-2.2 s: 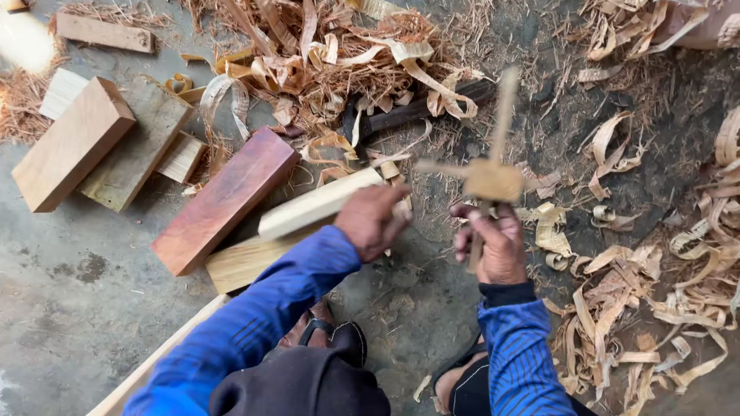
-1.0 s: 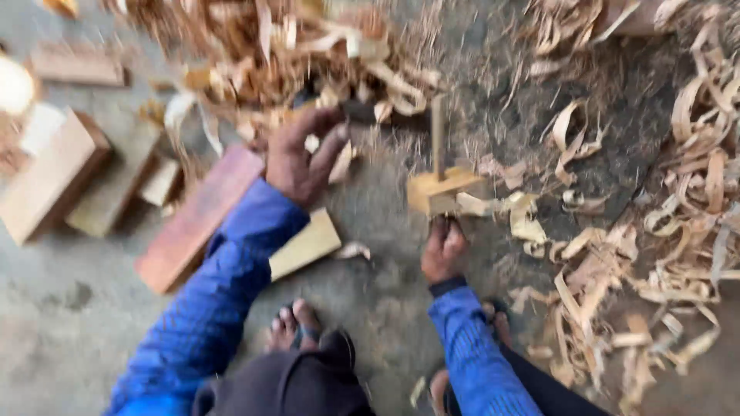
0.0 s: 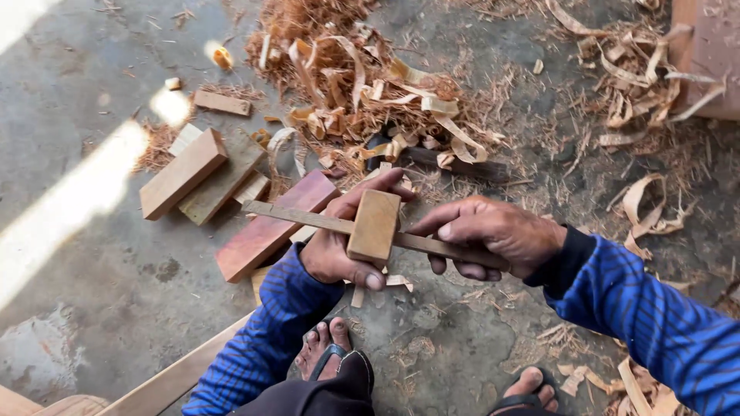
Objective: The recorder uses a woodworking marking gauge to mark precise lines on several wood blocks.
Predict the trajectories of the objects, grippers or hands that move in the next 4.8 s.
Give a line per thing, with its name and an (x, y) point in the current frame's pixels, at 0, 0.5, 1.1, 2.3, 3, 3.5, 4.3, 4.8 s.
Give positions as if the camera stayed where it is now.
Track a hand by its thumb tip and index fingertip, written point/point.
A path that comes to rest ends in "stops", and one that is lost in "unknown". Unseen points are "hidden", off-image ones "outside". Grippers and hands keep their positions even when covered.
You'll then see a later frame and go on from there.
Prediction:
wooden marking gauge: (373, 226) (387, 224) (333, 287) (334, 289) (336, 294) (329, 302) (332, 295) (354, 261)
left hand: (376, 289)/(398, 174) (389, 277)/(409, 180) (327, 354)/(365, 253) (337, 356)/(348, 261) (337, 358)/(347, 266) (331, 367)/(310, 200) (319, 384)/(324, 198) (347, 313)/(359, 219)
right hand: (447, 234)/(413, 235) (436, 243)/(412, 240) (378, 291)/(360, 289) (359, 286)/(359, 295) (362, 283)/(367, 291) (359, 293)/(373, 304) (363, 289)/(374, 298) (379, 263)/(382, 272)

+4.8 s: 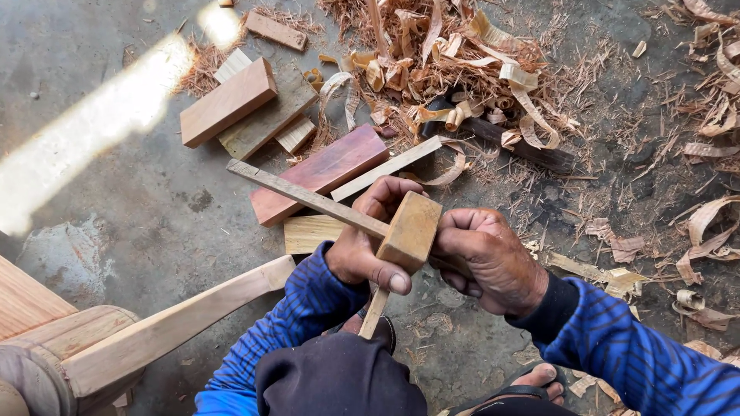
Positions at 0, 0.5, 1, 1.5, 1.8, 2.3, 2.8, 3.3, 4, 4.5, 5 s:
wooden marking gauge: (409, 232) (471, 291) (644, 223) (577, 217) (489, 226) (478, 245) (535, 183) (478, 168) (475, 179) (652, 171) (554, 184)
pale whitish wood block: (386, 168) (386, 168) (386, 168) (386, 168) (386, 168) (386, 168) (404, 168) (438, 190) (443, 184) stops
left hand: (400, 285)/(418, 188) (498, 317)/(482, 308) (496, 52)/(496, 57) (406, 141)/(409, 140) (473, 211)/(483, 190) (464, 268)/(477, 215) (363, 199)/(359, 184) (455, 212)/(432, 192) (470, 223)/(436, 194) (464, 221)/(434, 195) (459, 220)/(431, 196)
right hand: (435, 239)/(437, 248) (520, 253)/(506, 214) (607, 254)/(612, 248) (566, 251)/(574, 255) (507, 247)/(516, 242) (532, 222)/(459, 216) (602, 196)/(528, 157) (510, 160)/(482, 149) (510, 165)/(472, 159) (680, 190)/(595, 142) (610, 201)/(552, 155)

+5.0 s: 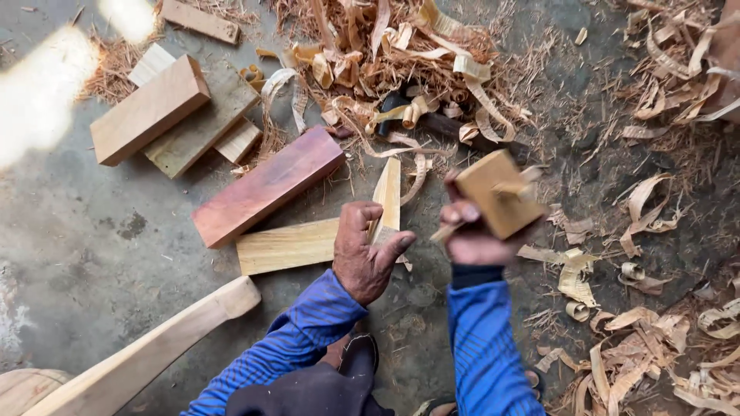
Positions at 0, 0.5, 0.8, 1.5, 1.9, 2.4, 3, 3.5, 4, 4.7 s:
wooden marking gauge: (501, 194) (418, 180) (419, 182) (422, 195) (420, 214) (415, 207) (412, 180) (413, 169) (413, 167) (537, 195)
pale whitish wood block: (387, 199) (388, 197) (389, 198) (390, 197) (388, 195) (383, 197) (379, 201) (378, 202) (379, 208) (330, 188)
left hand: (411, 238)/(378, 213) (417, 237)/(381, 211) (418, 240)/(381, 212) (411, 237)/(386, 211) (396, 236)/(383, 207) (386, 239)/(382, 214) (383, 241)/(374, 216) (387, 256)/(376, 224) (388, 260)/(373, 230) (295, 210)/(275, 206)
right hand: (554, 210)/(497, 163) (447, 178)/(416, 163) (441, 168)/(417, 158) (447, 178)/(420, 164) (446, 200)/(421, 179) (438, 197)/(413, 178) (429, 166)/(415, 156) (431, 150)/(418, 146) (430, 144)/(416, 141) (556, 194)/(488, 166)

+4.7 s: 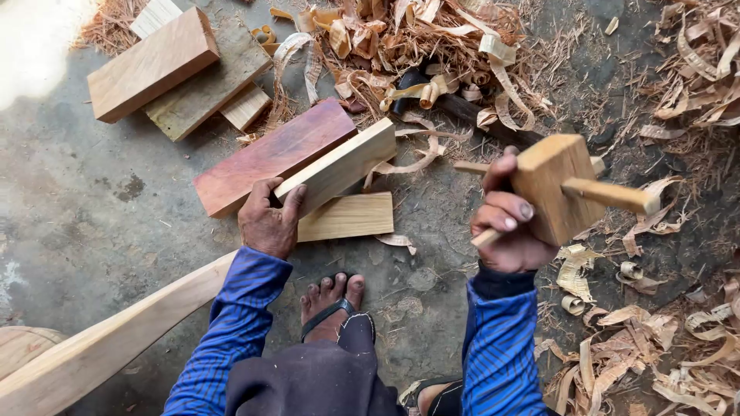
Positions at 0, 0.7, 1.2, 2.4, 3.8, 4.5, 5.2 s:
wooden marking gauge: (557, 188) (422, 209) (511, 193) (440, 168) (581, 239) (547, 291) (542, 289)
pale whitish wood block: (338, 165) (354, 172) (343, 170) (300, 19) stops
yellowish wood block: (338, 217) (338, 217) (338, 217) (338, 217) (513, 218) (519, 237) (522, 234)
left hand: (300, 185)/(279, 180) (422, 193)/(424, 171) (384, 192)/(359, 152) (404, 148)/(400, 150) (506, 223)/(506, 204) (505, 236)/(509, 225) (506, 233)/(509, 225)
right hand: (575, 189)/(512, 156) (498, 229)/(449, 252) (493, 238)/(480, 240) (453, 191)/(485, 173) (621, 250)/(605, 218) (578, 293)/(565, 272) (570, 289)/(561, 264)

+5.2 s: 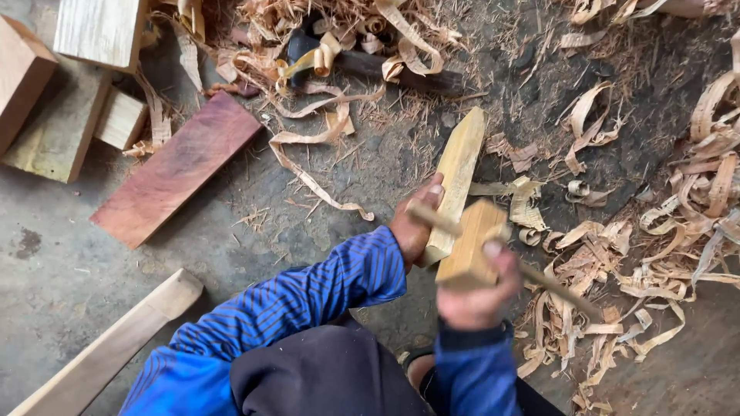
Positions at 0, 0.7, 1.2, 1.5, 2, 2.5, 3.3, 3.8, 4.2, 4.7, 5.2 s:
wooden marking gauge: (473, 245) (486, 191) (461, 200) (470, 161) (477, 145) (445, 175) (540, 194) (492, 184) (463, 189) (472, 164) (485, 200)
yellowish wood block: (454, 185) (451, 186) (440, 172) (437, 174) (427, 188) (389, 228) (415, 207) (436, 189) (424, 159) (405, 186) (390, 221)
left hand: (435, 190)/(441, 178) (430, 196)/(437, 183) (442, 254)/(434, 184) (419, 259)/(411, 186) (435, 239)/(439, 166) (394, 262)/(405, 167) (407, 202)/(431, 140) (419, 205)/(455, 106) (454, 196)/(446, 83) (442, 206)/(439, 105) (402, 273)/(396, 187)
right hand: (498, 240)/(488, 213) (508, 190)/(503, 178) (475, 199)/(472, 184) (483, 154)/(477, 146) (487, 136)/(482, 126) (456, 189)/(467, 147) (601, 214)/(566, 144) (516, 213)/(502, 155) (492, 203)/(484, 145) (506, 178)/(489, 133) (527, 203)/(514, 162)

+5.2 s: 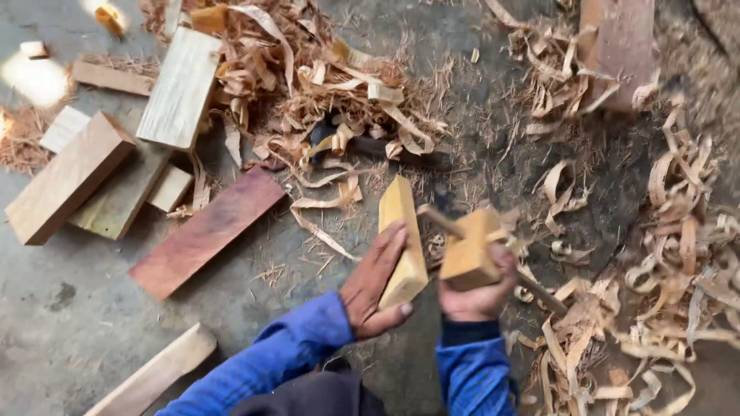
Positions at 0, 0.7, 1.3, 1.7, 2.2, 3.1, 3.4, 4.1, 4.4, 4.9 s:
wooden marking gauge: (472, 247) (404, 304) (403, 284) (412, 249) (403, 251) (380, 264) (385, 261) (443, 226) (419, 247) (435, 208)
yellowish wood block: (401, 240) (389, 248) (389, 240) (391, 234) (382, 244) (351, 283) (350, 284) (398, 228) (391, 207) (398, 190)
left hand: (408, 305)/(402, 231) (369, 260)/(375, 253) (367, 255)/(374, 249) (369, 255)/(376, 245) (363, 258)/(374, 250) (358, 320)/(350, 249) (352, 328)/(351, 247) (405, 282)/(400, 180) (399, 257)/(399, 169) (414, 244)/(410, 176)
right hand: (504, 247)/(492, 218) (419, 305)/(409, 275) (415, 286)/(407, 264) (425, 248)/(414, 233) (414, 250)/(411, 235) (390, 260)/(391, 235) (393, 254)/(398, 220) (470, 239)/(457, 202) (432, 261)/(427, 218) (459, 221)/(452, 199)

